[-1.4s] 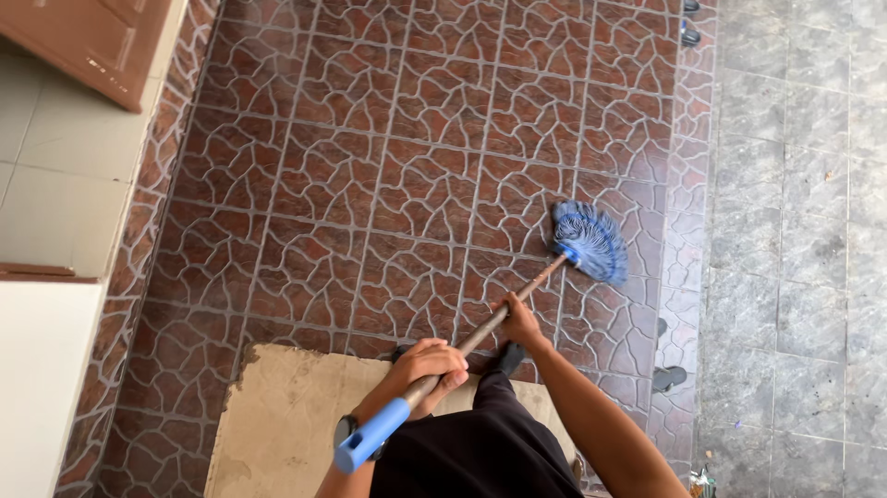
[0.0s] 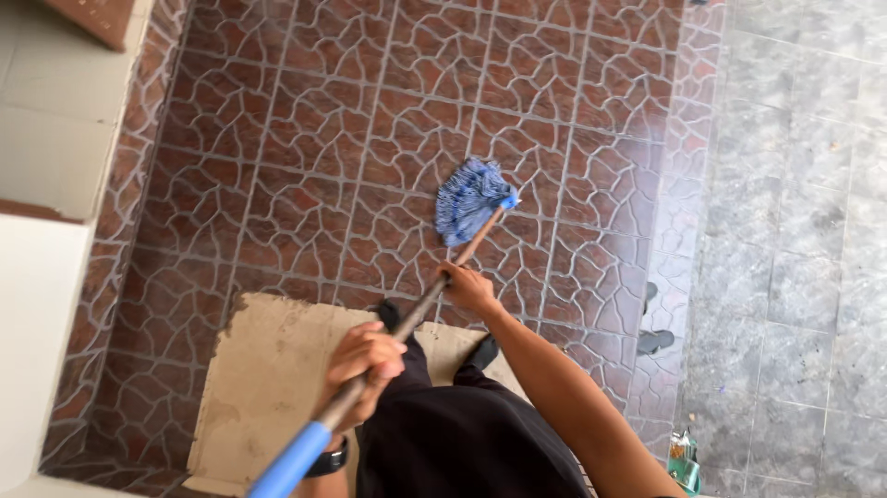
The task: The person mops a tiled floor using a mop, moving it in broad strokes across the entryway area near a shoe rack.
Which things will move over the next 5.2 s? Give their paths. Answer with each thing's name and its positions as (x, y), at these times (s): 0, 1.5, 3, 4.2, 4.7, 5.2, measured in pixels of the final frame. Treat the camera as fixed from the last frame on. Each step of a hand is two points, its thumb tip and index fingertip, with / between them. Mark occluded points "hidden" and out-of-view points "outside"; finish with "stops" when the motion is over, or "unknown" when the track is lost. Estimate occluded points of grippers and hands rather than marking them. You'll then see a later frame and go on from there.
blue string mop with long handle: (443, 279) (281, 305) (481, 370) (320, 351) (486, 337) (439, 276)
left hand: (395, 363)/(390, 372) (172, 427)/(169, 433) (403, 450)/(409, 453) (159, 462)/(161, 461) (414, 401)/(422, 405) (335, 279)/(343, 285)
right hand: (444, 286)/(441, 273) (308, 307)/(310, 294) (479, 355)/(481, 350) (321, 345)/(330, 342) (482, 328)/(488, 326) (440, 278)/(449, 285)

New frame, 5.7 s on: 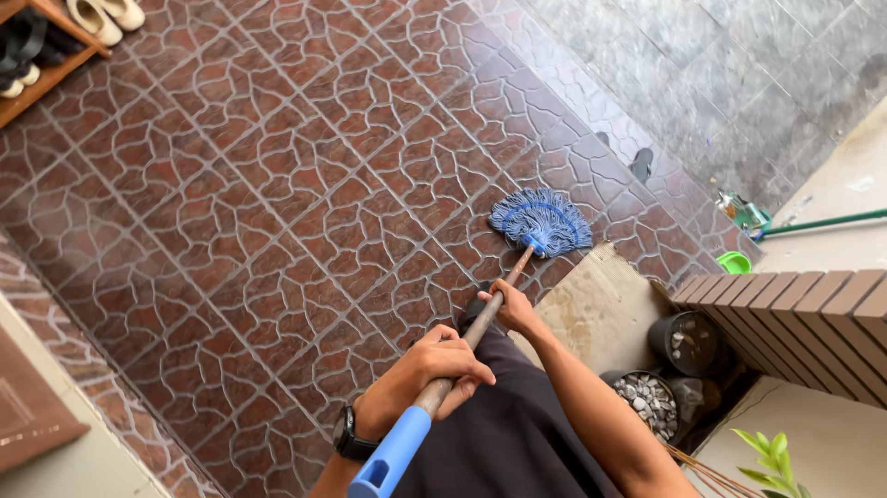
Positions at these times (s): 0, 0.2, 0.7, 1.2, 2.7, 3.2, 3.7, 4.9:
blue string mop with long handle: (498, 299) (515, 273) (567, 227) (488, 205) (384, 264) (303, 154) (207, 97) (256, 236)
left hand: (475, 385)/(487, 387) (496, 338)/(511, 339) (554, 280)/(573, 275) (425, 235)/(437, 234) (260, 270)/(266, 273) (150, 138)/(148, 136) (47, 106)/(48, 98) (77, 221)/(76, 224)
right hand: (480, 297)/(494, 298) (494, 275)/(504, 279) (544, 235)/(551, 240) (476, 222)/(486, 227) (399, 270)/(412, 276) (344, 175)/(359, 175) (246, 130)/(262, 133) (308, 248)/(317, 251)

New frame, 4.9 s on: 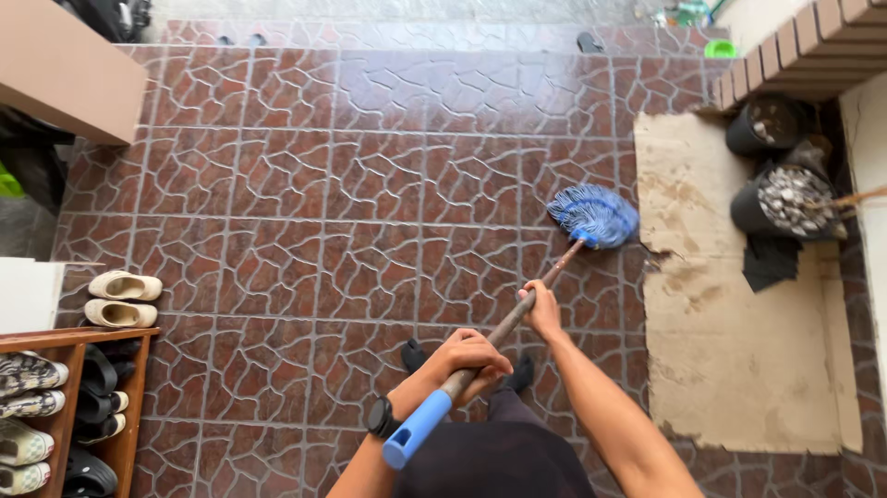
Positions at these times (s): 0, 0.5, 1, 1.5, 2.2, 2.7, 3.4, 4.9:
blue string mop with long handle: (531, 297) (371, 289) (391, 346) (543, 364) (483, 386) (347, 400) (462, 401) (306, 453)
left hand: (497, 374)/(508, 374) (330, 394)/(337, 393) (353, 455)/(358, 459) (528, 489)/(546, 485) outside outside outside outside
right hand: (519, 291)/(526, 287) (372, 286)/(379, 280) (385, 341)/(396, 336) (528, 345)/(533, 340) (480, 357)/(488, 354) (356, 381)/(362, 368) (454, 380)/(465, 372) (313, 429)/(327, 424)

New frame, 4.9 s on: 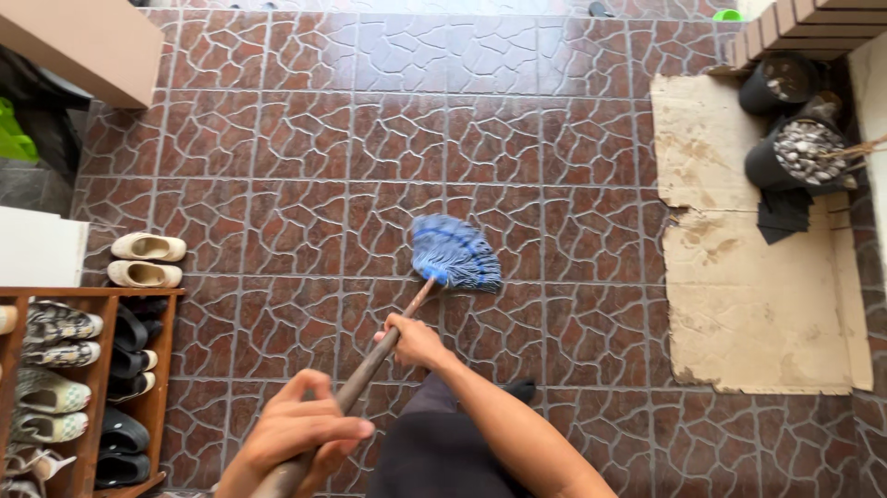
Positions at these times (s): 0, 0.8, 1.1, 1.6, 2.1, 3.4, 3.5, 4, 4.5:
blue string mop with long handle: (395, 332) (613, 340) (636, 354) (551, 272) (597, 306) (666, 359) (667, 327) (646, 251) (624, 400)
left hand: (357, 439)/(363, 428) (616, 432)/(626, 432) (626, 419)/(634, 417) (505, 282)/(520, 288) (578, 355)/(592, 356) (670, 332)/(684, 344) (669, 299)/(684, 312) (636, 257)/(660, 265) (605, 427)/(610, 432)
right hand: (380, 336)/(390, 335) (576, 327)/(583, 327) (596, 340)/(599, 347) (520, 266)/(524, 272) (548, 291)/(553, 303) (623, 344)/(623, 351) (624, 317)/(624, 324) (589, 243)/(590, 254) (585, 372)/(588, 380)

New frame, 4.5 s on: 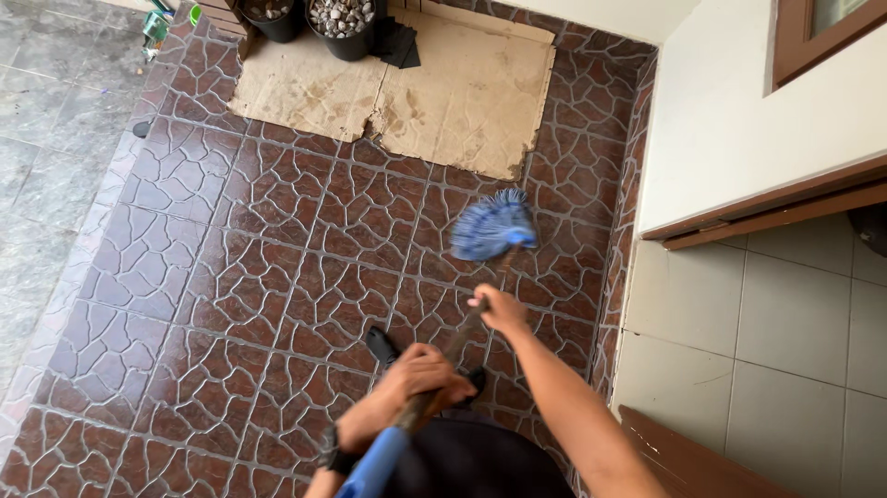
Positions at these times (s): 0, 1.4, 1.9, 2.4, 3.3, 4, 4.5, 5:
blue string mop with long handle: (482, 306) (292, 342) (428, 380) (525, 389) (309, 393) (393, 473) (498, 487) outside
left hand: (463, 400)/(472, 392) (222, 463)/(236, 445) outside outside/(495, 484) outside outside outside outside
right hand: (468, 302)/(477, 299) (293, 340)/(313, 341) (415, 368)/(425, 365) (510, 371)/(519, 375) (321, 368)/(329, 364) (385, 439)/(397, 438) (489, 441)/(497, 440) (429, 451)/(441, 449)

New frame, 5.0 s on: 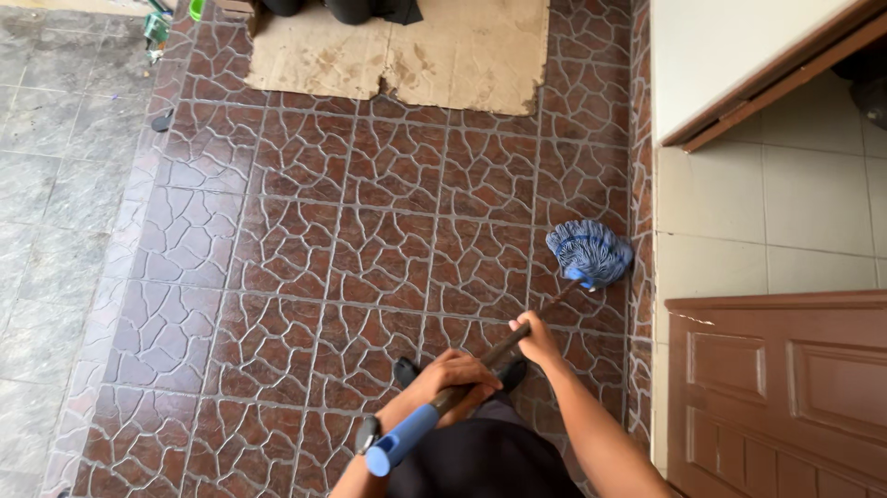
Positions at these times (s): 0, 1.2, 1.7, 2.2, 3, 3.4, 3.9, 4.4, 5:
blue string mop with long handle: (525, 329) (505, 379) (596, 378) (506, 406) (394, 486) (505, 492) outside outside outside
left hand: (484, 396)/(496, 386) outside (608, 492)/(613, 484) outside outside outside outside outside outside
right hand: (509, 319)/(518, 318) (477, 377)/(489, 369) (568, 361)/(579, 359) (492, 382)/(504, 381) (382, 454)/(400, 451) (486, 452)/(497, 449) (551, 473)/(559, 473) (447, 477)/(456, 474) outside

